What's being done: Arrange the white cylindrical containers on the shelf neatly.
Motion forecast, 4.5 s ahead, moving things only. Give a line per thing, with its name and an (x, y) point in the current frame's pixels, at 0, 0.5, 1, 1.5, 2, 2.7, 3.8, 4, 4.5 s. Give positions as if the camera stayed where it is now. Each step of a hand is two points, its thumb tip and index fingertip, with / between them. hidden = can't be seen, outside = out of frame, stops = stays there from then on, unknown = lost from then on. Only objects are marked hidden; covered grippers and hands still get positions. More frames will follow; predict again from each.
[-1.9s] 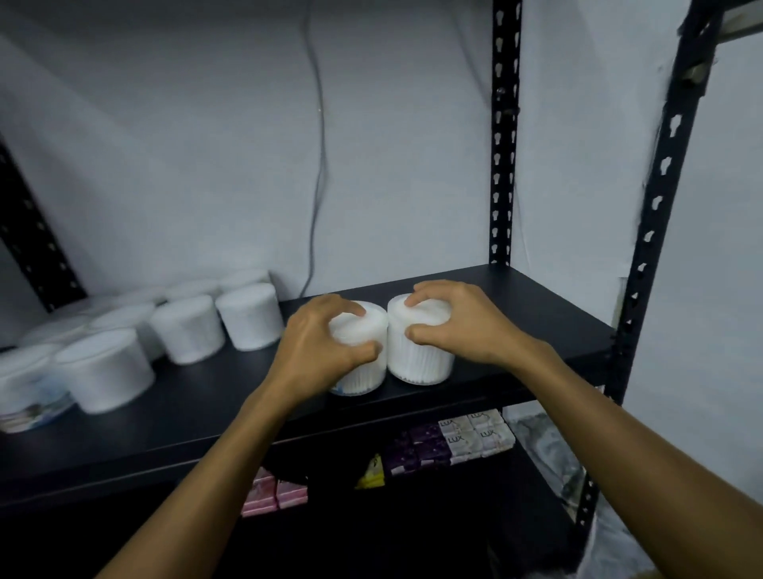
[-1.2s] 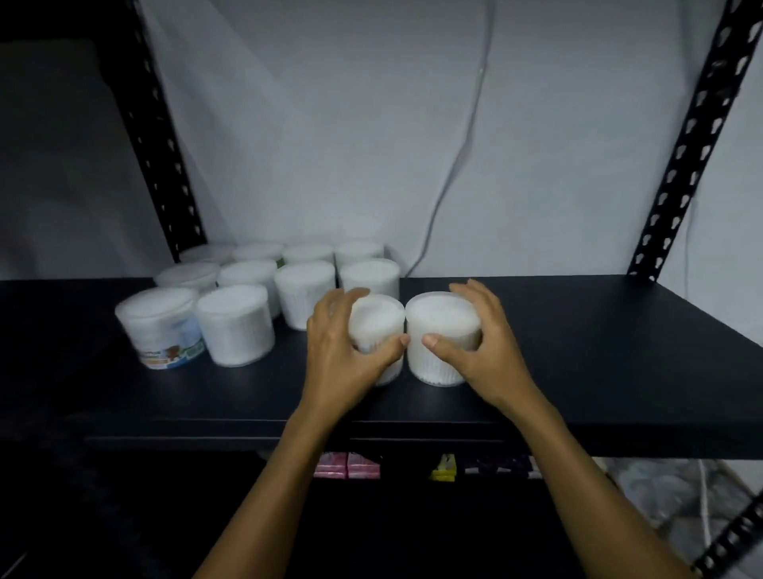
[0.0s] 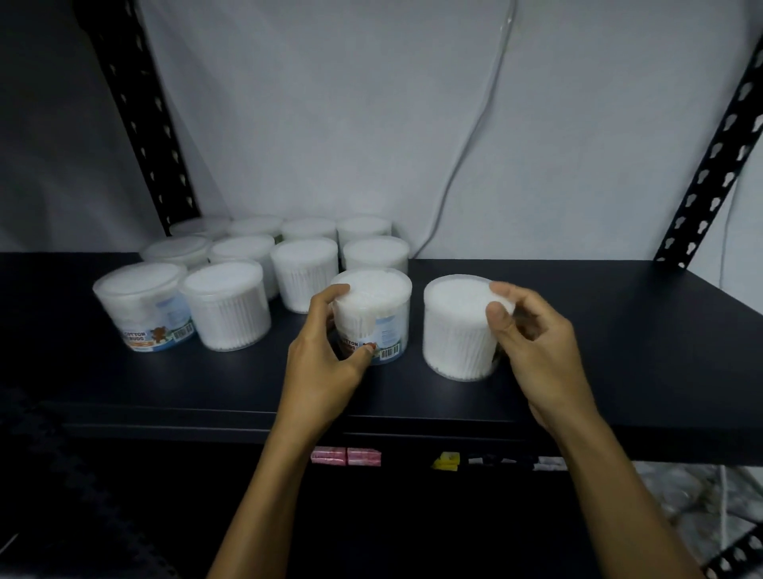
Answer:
white cotton swab tub: (373, 314) (369, 314) (371, 314) (373, 318) (374, 314) (511, 286) (614, 235) (607, 236) (603, 238)
white cotton swab tub: (461, 327) (449, 322) (458, 316) (454, 314) (454, 314) (578, 288) (667, 241) (661, 238) (658, 239)
left hand: (372, 350)/(352, 289) (374, 346)/(349, 289) (376, 348)/(350, 291) (393, 350)/(341, 281) (380, 351)/(344, 283) (493, 319)/(488, 263) (610, 253)/(588, 214) (598, 256)/(582, 213) (603, 263)/(577, 223)
right hand: (484, 308)/(486, 285) (470, 335)/(478, 295) (470, 335)/(482, 298) (477, 334)/(478, 291) (480, 327)/(489, 287) (596, 301)/(609, 268) (673, 250)/(696, 222) (666, 250)/(695, 218) (661, 253)/(689, 220)

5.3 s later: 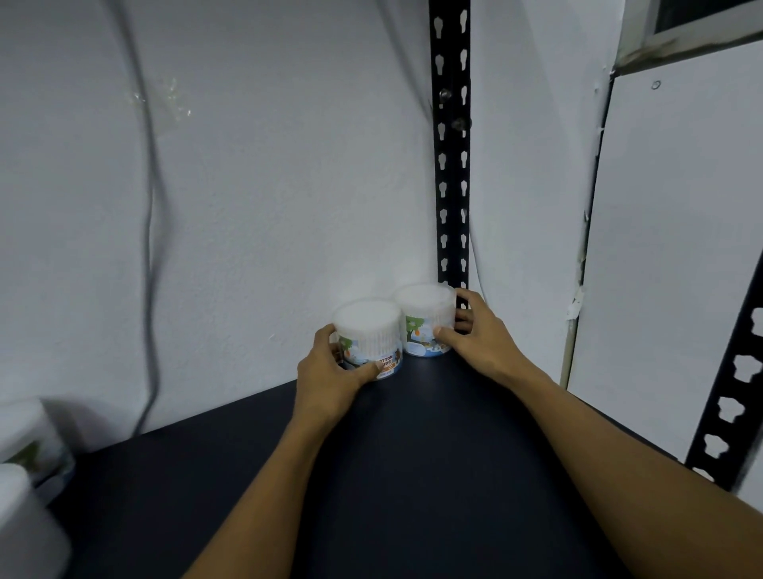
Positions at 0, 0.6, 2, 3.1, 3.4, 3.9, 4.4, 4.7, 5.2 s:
white cotton swab tub: (368, 339) (371, 338) (380, 326) stops
white cotton swab tub: outside outside outside outside outside outside (152, 454) (198, 406) (208, 395)
white cotton swab tub: (26, 529) (26, 529) (26, 529) (52, 555) (107, 502) (203, 459) (278, 400) (299, 376) (316, 360)
left hand: (382, 366)/(344, 323) (384, 365)/(345, 323) (300, 523)/(300, 511) outside outside outside (148, 484)/(101, 426) (201, 421)/(162, 377) (212, 428)/(169, 369)
right hand: (436, 331)/(447, 288) (431, 332)/(450, 288) (373, 463)/(383, 414) outside outside/(4, 558) (146, 541)/(141, 472) (253, 439)/(268, 393) (288, 404)/(295, 365) (319, 376)/(306, 343)

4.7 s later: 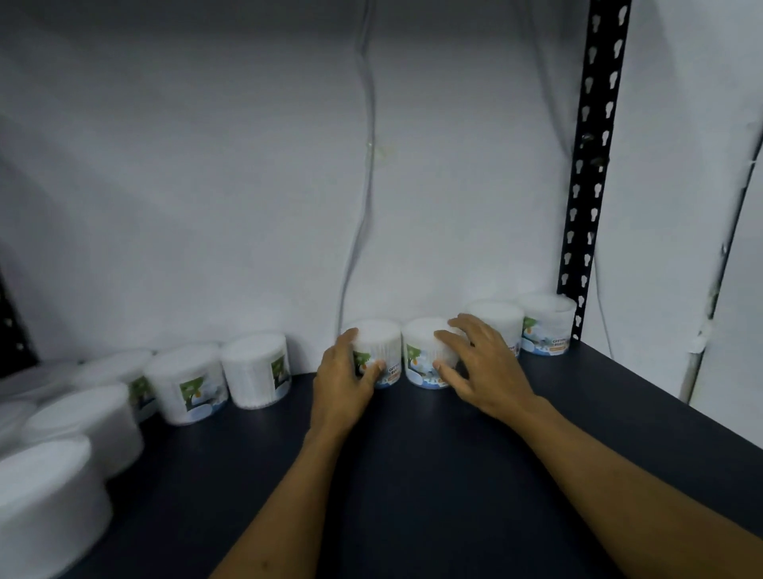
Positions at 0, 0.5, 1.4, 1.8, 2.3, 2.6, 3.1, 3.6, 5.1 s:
white cotton swab tub: (430, 352) (442, 342) stops
left hand: (383, 362)/(359, 329) (384, 370)/(365, 324) (390, 368)/(376, 328) (389, 365)/(370, 326) (389, 363)/(365, 323) (391, 363)/(364, 323) (392, 363)/(365, 322) (392, 363)/(365, 322) (219, 402)/(200, 351)
right hand: (440, 362)/(443, 337) (459, 349)/(451, 323) (451, 347)/(448, 326) (451, 342)/(447, 322) (447, 343)/(444, 322) (443, 344)/(444, 321) (435, 351)/(437, 322) (441, 354)/(441, 322) (274, 383)/(269, 340)

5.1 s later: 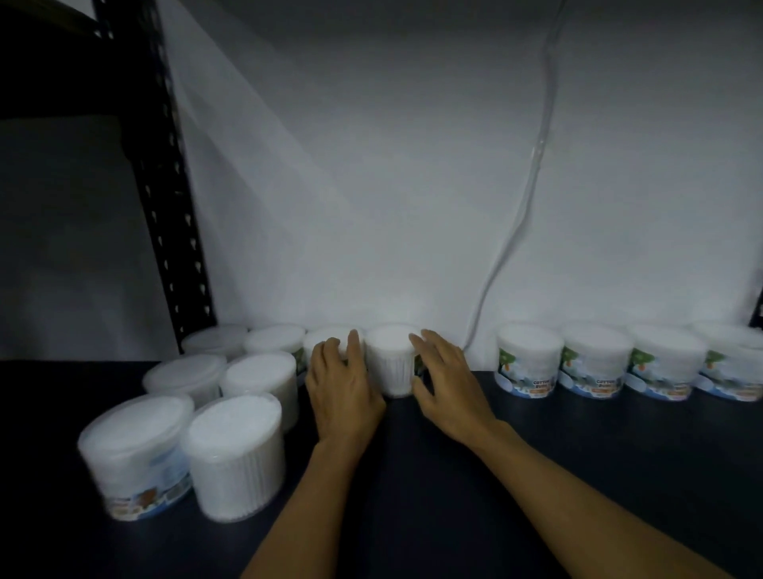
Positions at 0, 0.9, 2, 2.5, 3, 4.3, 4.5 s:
white cotton swab tub: (331, 356) (381, 368) (681, 449) outside outside outside outside
white cotton swab tub: (392, 359) (439, 375) outside outside outside outside outside
left hand: (365, 386)/(352, 335) (365, 396)/(378, 360) (640, 457)/(619, 400) outside/(745, 392) (742, 429)/(746, 378) (749, 428)/(691, 351) (747, 427)/(691, 352)
right hand: (416, 377)/(414, 334) (456, 387)/(440, 356) outside outside outside outside outside

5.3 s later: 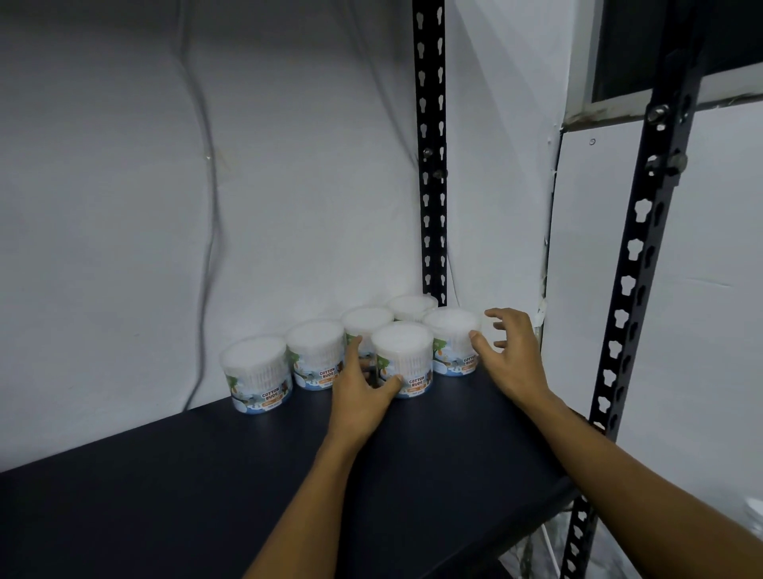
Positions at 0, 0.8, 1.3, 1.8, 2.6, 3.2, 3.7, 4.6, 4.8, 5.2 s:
white cotton swab tub: hidden outside outside outside (192, 472) (257, 421) stops
white cotton swab tub: outside outside outside outside (316, 423) (337, 407) (340, 401) (335, 397) stops
left hand: (402, 377)/(362, 332) (244, 525)/(244, 518) outside outside (204, 498)/(167, 446) (264, 436)/(244, 396) (228, 444)/(232, 397) (244, 430)/(222, 388) (255, 451)/(228, 383) (260, 455)/(222, 375)
right hand: (474, 335)/(486, 313) (316, 481)/(318, 474) outside outside (320, 441)/(316, 405) (339, 411)/(322, 392) (346, 396)/(337, 389) (362, 396)/(339, 381) (351, 400)/(340, 386) (337, 404)/(339, 382)

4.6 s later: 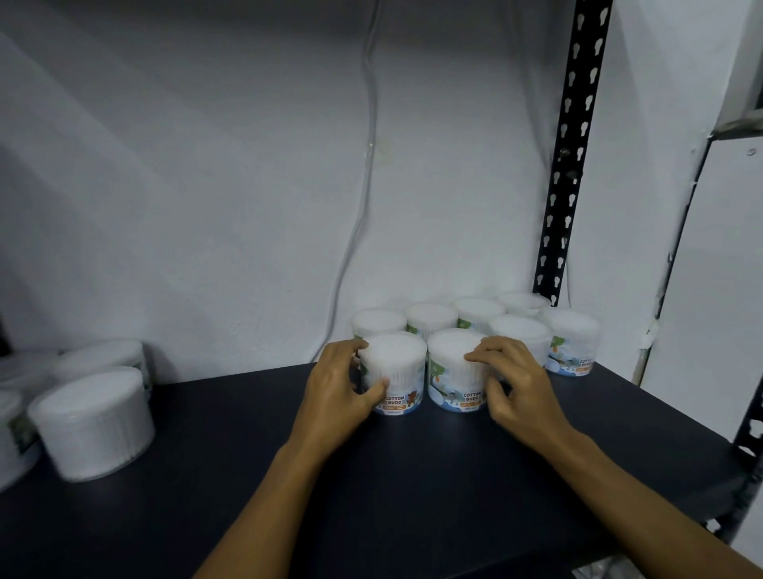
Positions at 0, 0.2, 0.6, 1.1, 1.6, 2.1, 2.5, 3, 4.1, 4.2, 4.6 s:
left hand: (385, 381)/(369, 343) (394, 401)/(376, 339) (396, 406)/(368, 332) (406, 399)/(365, 352) (394, 397)/(370, 349) (397, 394)/(369, 351) (399, 394)/(373, 368) (399, 394)/(372, 369) (271, 442)/(265, 409) (218, 453)/(218, 430) (7, 467)/outside
right hand: (491, 372)/(469, 355) (482, 374)/(472, 360) (465, 376)/(468, 356) (480, 373)/(475, 347) (490, 372)/(476, 347) (489, 374)/(472, 349) (490, 374)/(473, 349) (490, 374)/(473, 349) (319, 447)/(294, 410) (282, 444)/(258, 404) (166, 429)/(157, 369)

